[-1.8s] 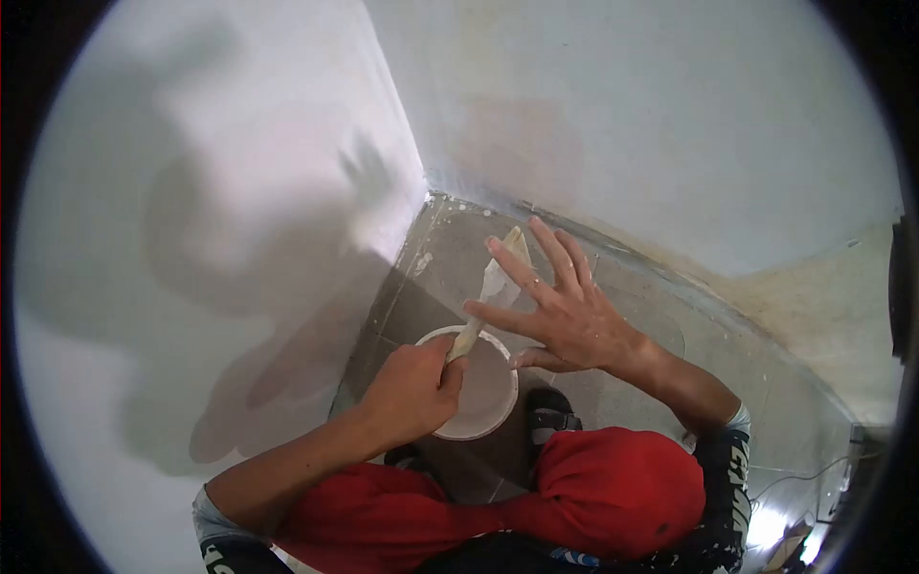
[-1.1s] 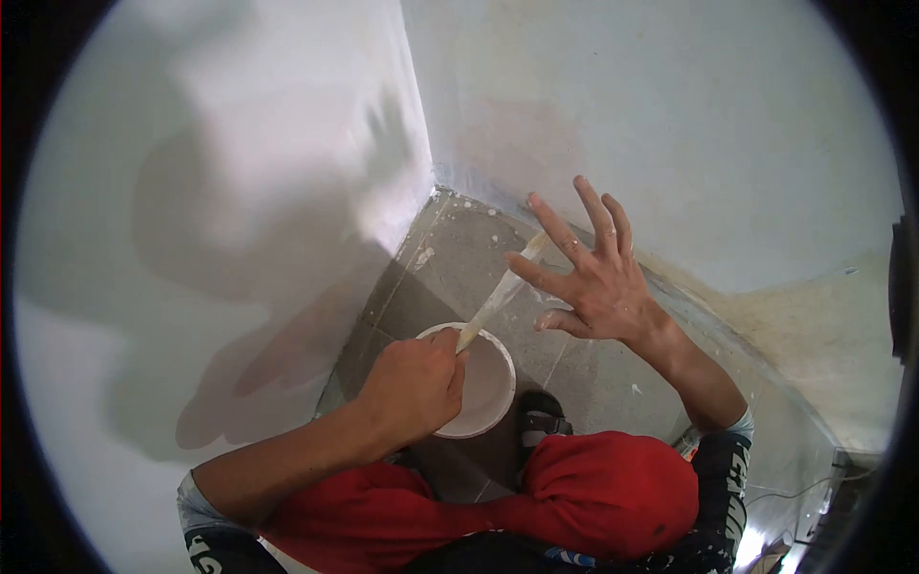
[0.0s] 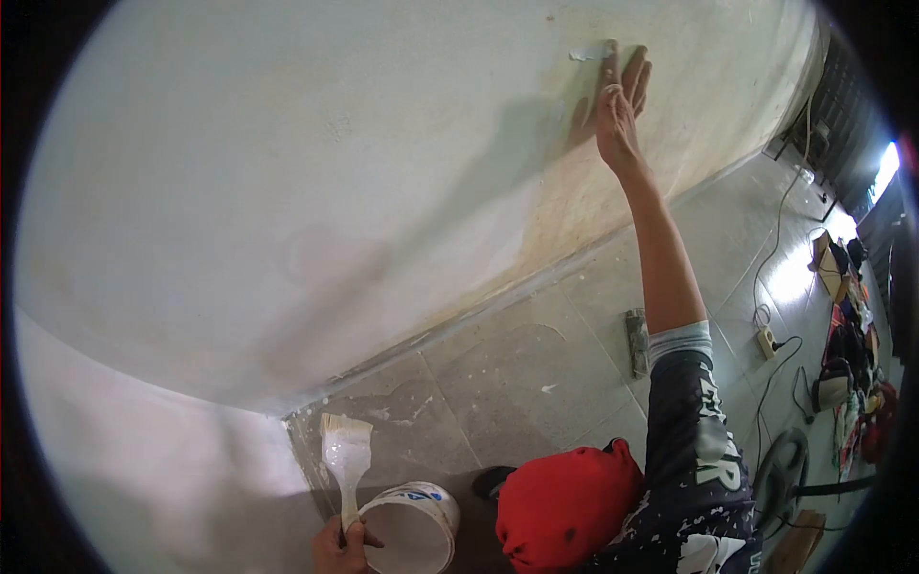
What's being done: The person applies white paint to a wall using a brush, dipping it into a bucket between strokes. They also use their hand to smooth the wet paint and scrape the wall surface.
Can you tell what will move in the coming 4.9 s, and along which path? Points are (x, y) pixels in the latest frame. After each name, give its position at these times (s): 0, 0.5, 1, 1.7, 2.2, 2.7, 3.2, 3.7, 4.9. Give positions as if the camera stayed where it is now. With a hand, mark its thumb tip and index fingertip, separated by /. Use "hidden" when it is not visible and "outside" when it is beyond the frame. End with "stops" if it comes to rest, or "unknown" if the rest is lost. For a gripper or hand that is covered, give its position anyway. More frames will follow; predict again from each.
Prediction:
wide paintbrush coated in white paint: (347, 475) (344, 482) (330, 510) (323, 519) (321, 506) (332, 479) (334, 467) (323, 486) (314, 502)
left hand: (357, 526)/(367, 541) (353, 531)/(360, 531) (346, 554)/(364, 562) (342, 560)/(360, 565) (337, 555)/(353, 561) (345, 528)/(360, 535) (350, 518)/(359, 527) (337, 531)/(352, 537) (329, 546)/(344, 550)
right hand: (603, 87)/(602, 42) (586, 171)/(606, 142) (387, 494)/(337, 461) (381, 522)/(304, 504) (339, 491)/(283, 426) (551, 194)/(585, 133) (586, 159)/(608, 99) (584, 180)/(598, 130) (573, 184)/(613, 155)

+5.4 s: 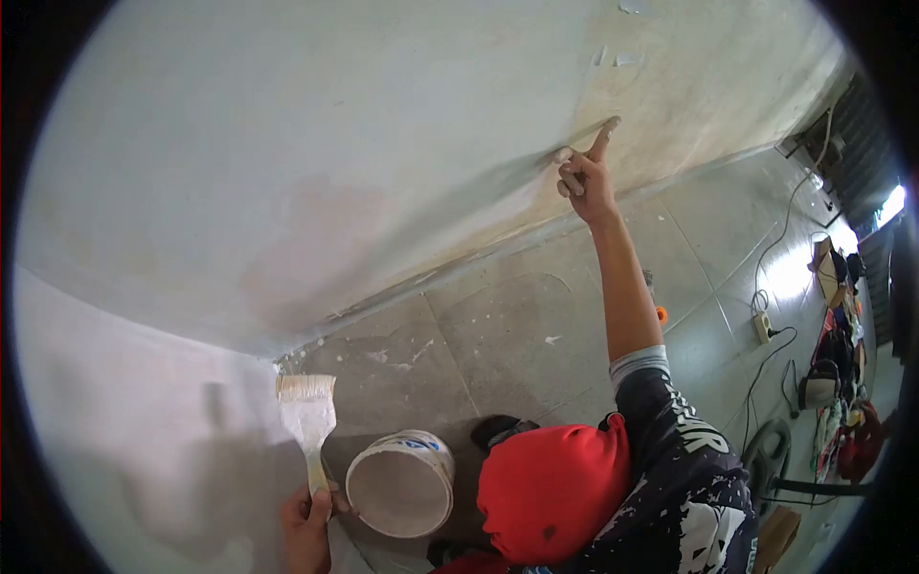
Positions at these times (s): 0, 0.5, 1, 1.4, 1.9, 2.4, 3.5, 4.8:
wide paintbrush coated in white paint: (310, 436) (290, 472) (283, 486) (283, 486) (285, 479) (286, 488) (267, 479) (286, 490)
left hand: (325, 486)/(340, 490) (309, 526)/(327, 522) (292, 525)/(320, 529) (293, 527)/(326, 534) (293, 518)/(321, 525) (296, 525)/(323, 532) (291, 510)/(302, 533) (316, 530)/(334, 556)
right hand: (575, 160)/(613, 118) (391, 368)/(322, 327) (379, 465)/(311, 485) (364, 453)/(293, 470) (353, 419)/(283, 424) (344, 504)/(274, 465) (328, 498)/(259, 433) (371, 486)/(280, 468)

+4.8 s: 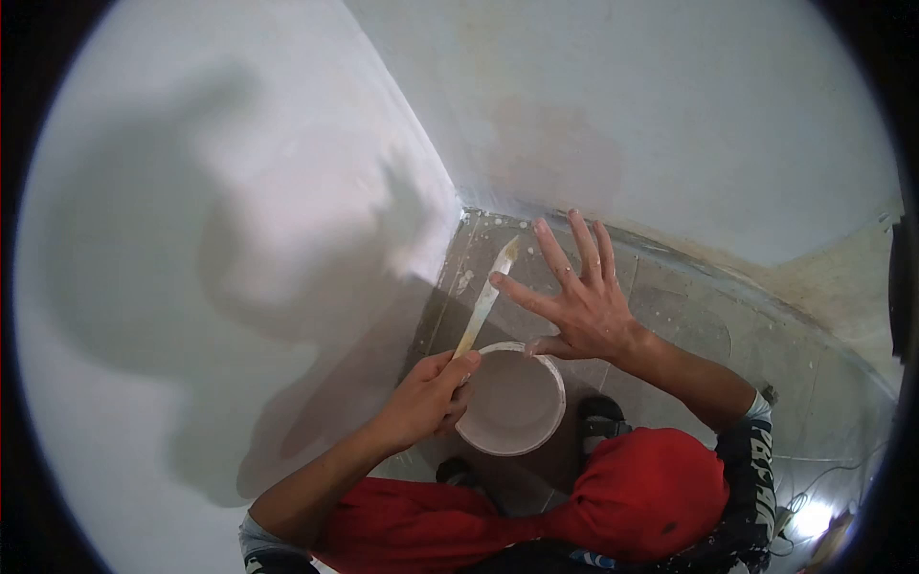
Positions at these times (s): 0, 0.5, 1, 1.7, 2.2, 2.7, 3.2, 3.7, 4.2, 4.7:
wide paintbrush coated in white paint: (485, 300) (486, 299) (492, 301) (470, 286) (456, 278) (471, 254) (516, 267) (514, 264) (502, 266) (482, 270)
left hand: (476, 349)/(462, 382) (471, 332)/(463, 380) (478, 337)/(468, 382) (447, 314)/(448, 362) (428, 304)/(423, 352) (443, 276)/(442, 317) (493, 288)/(490, 317) (490, 286)/(490, 316) (477, 288)/(477, 320) (456, 289)/(453, 322)
right hand: (528, 355)/(495, 280) (520, 364)/(491, 277) (515, 336)/(505, 239) (522, 335)/(513, 244) (527, 326)/(524, 241) (720, 223)/(634, 209) (833, 255)/(851, 240) (822, 251)/(843, 254) (798, 259)/(832, 262) (769, 282)/(791, 274)

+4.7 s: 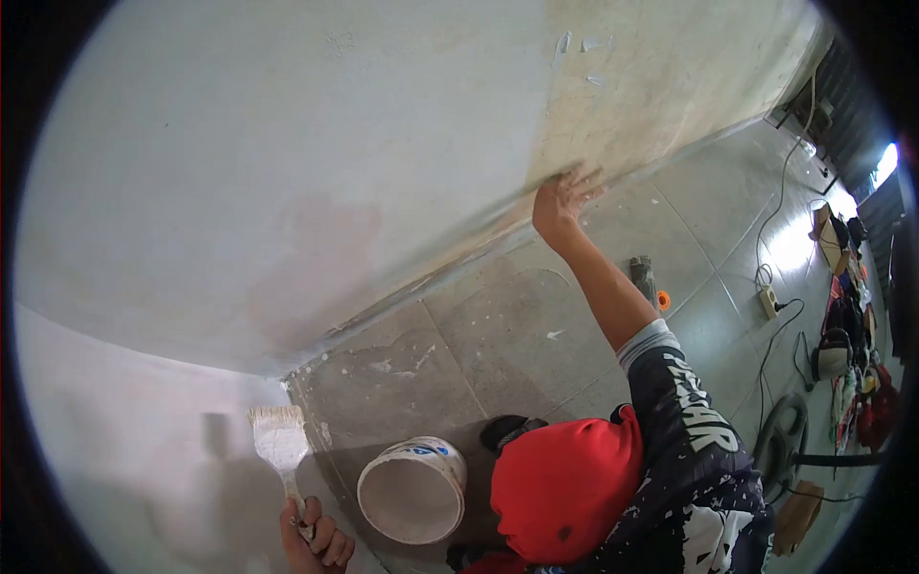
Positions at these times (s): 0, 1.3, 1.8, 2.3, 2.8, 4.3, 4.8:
wide paintbrush coated in white paint: (286, 464) (286, 462) (290, 461) (300, 491) (295, 495) (291, 492) (286, 491)
left hand: (284, 495)/(306, 521) (281, 490)/(305, 518) (291, 494)/(316, 521) (305, 523)/(329, 550) (296, 522)/(314, 549) (287, 527)/(304, 558) (284, 526)/(300, 555)
right hand: (554, 193)/(569, 164) (561, 191)/(583, 172) (524, 230)/(544, 203) (375, 476)/(317, 451) (375, 508)/(320, 493) (368, 492)/(310, 473) (339, 464)/(295, 413)

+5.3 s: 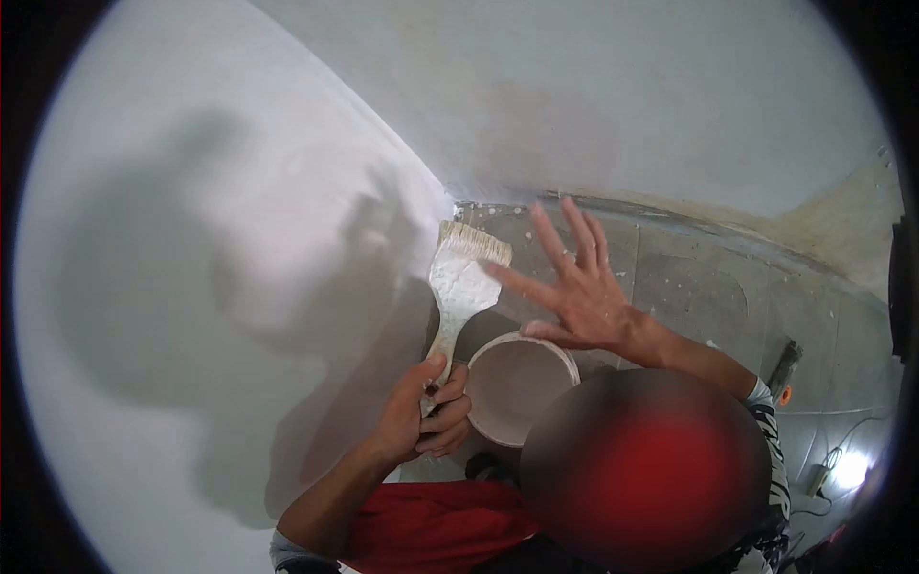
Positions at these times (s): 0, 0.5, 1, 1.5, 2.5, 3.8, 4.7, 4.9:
wide paintbrush coated in white paint: (457, 306) (465, 313) (472, 315) (479, 317) (456, 316) (506, 286) (568, 296) (571, 295)

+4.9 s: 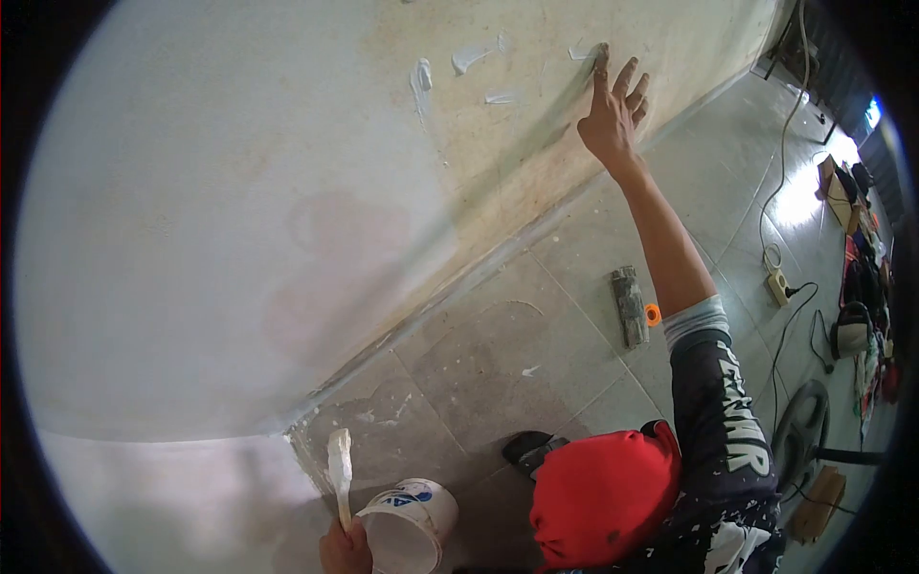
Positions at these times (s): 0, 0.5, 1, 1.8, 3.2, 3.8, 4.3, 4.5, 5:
wide paintbrush coated in white paint: (342, 485) (349, 477) (350, 479) (346, 456) (327, 498) (338, 483) (360, 484) (369, 485) (368, 422)
left hand: (361, 523)/(353, 526) (361, 513)/(358, 520) (363, 516)/(357, 523) (369, 499)/(353, 493) (342, 535)/(338, 543) (355, 521)/(355, 529) (393, 510)/(393, 513) (415, 510)/(406, 516) (371, 571)/outside
right hand: (595, 109)/(603, 45) (586, 119)/(610, 69) (554, 178)/(574, 128) (605, 129)/(590, 118) (561, 190)/(529, 185) (460, 336)/(467, 325) (395, 504)/(388, 509) (390, 506)/(386, 510) (398, 435)/(390, 438)

